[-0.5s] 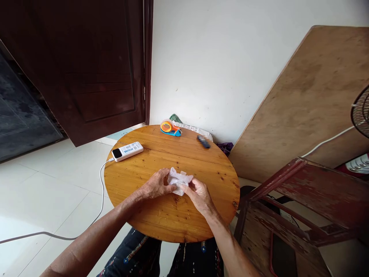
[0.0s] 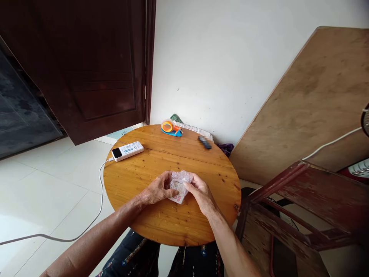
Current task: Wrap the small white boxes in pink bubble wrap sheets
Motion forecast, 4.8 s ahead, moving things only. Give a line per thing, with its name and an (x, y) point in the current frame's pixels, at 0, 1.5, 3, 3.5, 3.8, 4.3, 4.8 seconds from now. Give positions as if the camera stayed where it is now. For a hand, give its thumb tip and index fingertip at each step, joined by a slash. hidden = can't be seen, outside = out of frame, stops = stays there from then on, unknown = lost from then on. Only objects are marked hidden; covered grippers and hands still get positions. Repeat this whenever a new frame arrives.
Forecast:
small white box with red logo: (179, 190) (179, 183) stops
left hand: (181, 193)/(178, 179) (180, 180)/(177, 163) (180, 180)/(178, 164) (180, 180)/(179, 164) (177, 181)/(177, 164) (171, 177)/(169, 162) (177, 182)/(176, 165)
right hand: (184, 181)/(182, 174) (183, 169)/(183, 163) (190, 186)/(190, 172) (182, 188)/(182, 174) (182, 188)/(181, 175) (182, 188)/(178, 179) (182, 189)/(178, 183)

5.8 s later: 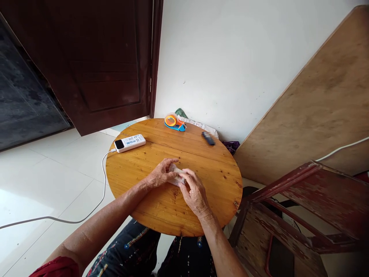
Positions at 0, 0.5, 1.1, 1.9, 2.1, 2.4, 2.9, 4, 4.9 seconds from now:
pink bubble wrap sheet: (176, 175) (178, 175) (178, 176) (183, 170) (182, 171) (181, 171) (184, 166) (179, 168) (178, 166)
small white box with red logo: (177, 176) (178, 175) (178, 175) hidden hidden hidden (183, 171) stops
left hand: (177, 174)/(178, 161) (171, 172)/(173, 157) (178, 176)/(176, 166) (179, 174)/(179, 168) (177, 173)/(179, 162) (174, 169)/(176, 158) (170, 163)/(171, 155) (162, 156)/(163, 152) (168, 161)/(171, 157)
right hand: (182, 182)/(178, 173) (186, 180)/(188, 168) (181, 163)/(182, 168) (200, 148)/(199, 150) (195, 152)/(196, 161) (188, 160)/(190, 164) (196, 153)/(197, 162) (195, 159)/(195, 164) (189, 158)/(187, 159)

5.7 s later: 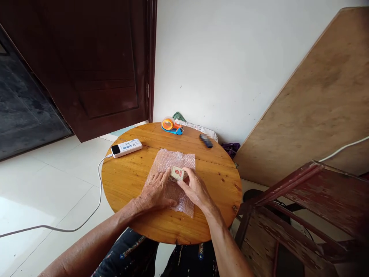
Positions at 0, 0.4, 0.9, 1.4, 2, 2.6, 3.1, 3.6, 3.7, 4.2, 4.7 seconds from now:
small white box with red logo: (178, 174) (217, 182) (216, 180) (216, 180) (216, 180) (183, 174) (176, 178) stops
left hand: (174, 202)/(170, 168) (174, 207)/(177, 177) (174, 208)/(176, 178) (173, 207)/(176, 185) (179, 219)/(181, 200) (181, 220)/(183, 200) (180, 217)/(181, 202) (177, 213)/(176, 205) (177, 213)/(176, 206) (175, 213)/(175, 205) (169, 206)/(174, 206)
right hand: (181, 181)/(180, 169) (219, 186)/(222, 176) (182, 183)/(177, 174) (183, 186)/(181, 176) (213, 184)/(220, 172) (183, 180)/(187, 167) (179, 184)/(180, 172) (178, 184)/(178, 172) (178, 184)/(178, 171) (180, 184)/(180, 169) (181, 183)/(180, 169)

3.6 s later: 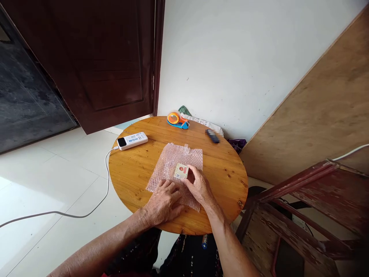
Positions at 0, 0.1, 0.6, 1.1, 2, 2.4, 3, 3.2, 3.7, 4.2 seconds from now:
pink bubble wrap sheet: (177, 175) (177, 175) (177, 175) (177, 175) (182, 165) (183, 163) (185, 172) (184, 173) (183, 173) (181, 170)
small white box with red logo: (181, 172) (181, 171) (181, 172) (182, 171) (184, 181) (184, 181) (184, 181) (184, 181) (184, 181) hidden
left hand: (183, 206)/(181, 199) (183, 206)/(181, 199) (181, 206)/(181, 198) (175, 199)/(179, 200) (175, 170)/(176, 172) (178, 162)/(180, 164) (179, 174)/(180, 176) (181, 175)/(181, 177) stops
right hand: (184, 178)/(184, 166) (184, 178)/(184, 166) (185, 178)/(186, 164) (186, 178)/(186, 164) (199, 168)/(192, 162) (189, 170)/(190, 171) (188, 177)/(190, 182) (189, 178)/(193, 183) (191, 175)/(194, 181) (189, 184)/(183, 181)

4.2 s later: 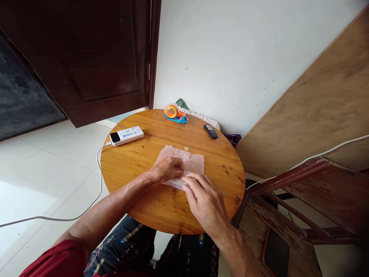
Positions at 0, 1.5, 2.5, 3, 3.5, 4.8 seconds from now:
pink bubble wrap sheet: (180, 168) (187, 165) (189, 174) (183, 169) (185, 169) (185, 165)
left hand: (182, 173)/(182, 174) (180, 180)/(183, 177) (182, 182)/(182, 182) (186, 183)/(182, 182) (186, 178)/(186, 162) (183, 180)/(188, 174)
right hand: (189, 184)/(183, 180) (177, 183)/(179, 154) (196, 179)/(204, 167) (185, 169)/(190, 161) (189, 179)/(183, 160) (184, 162)/(186, 160)

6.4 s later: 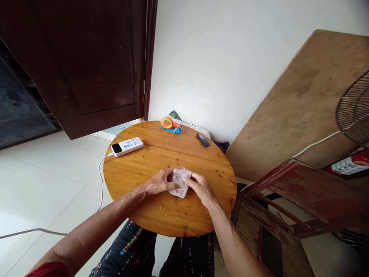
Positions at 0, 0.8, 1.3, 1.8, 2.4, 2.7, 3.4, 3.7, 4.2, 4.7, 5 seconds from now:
pink bubble wrap sheet: (180, 182) (180, 177) (180, 173) stops
small white box with red logo: (179, 189) (180, 176) (180, 173) stops
left hand: (182, 185)/(181, 178) (179, 169)/(179, 161) (178, 167)/(177, 159) (177, 171)/(176, 167) (178, 170)/(178, 169) (177, 171)/(178, 170) (174, 172)/(180, 170) (174, 171)/(179, 170) (174, 167)/(178, 166) (176, 172)/(179, 160) (179, 172)/(180, 160)
right hand: (182, 178)/(182, 179) (182, 165)/(185, 174) (183, 160)/(184, 169) (184, 165)/(182, 168) (184, 173)/(178, 171) (194, 160)/(192, 157) (204, 152)/(199, 149) (195, 160)/(195, 160) (187, 174)/(183, 167) (184, 173)/(181, 165) (184, 165)/(182, 167)

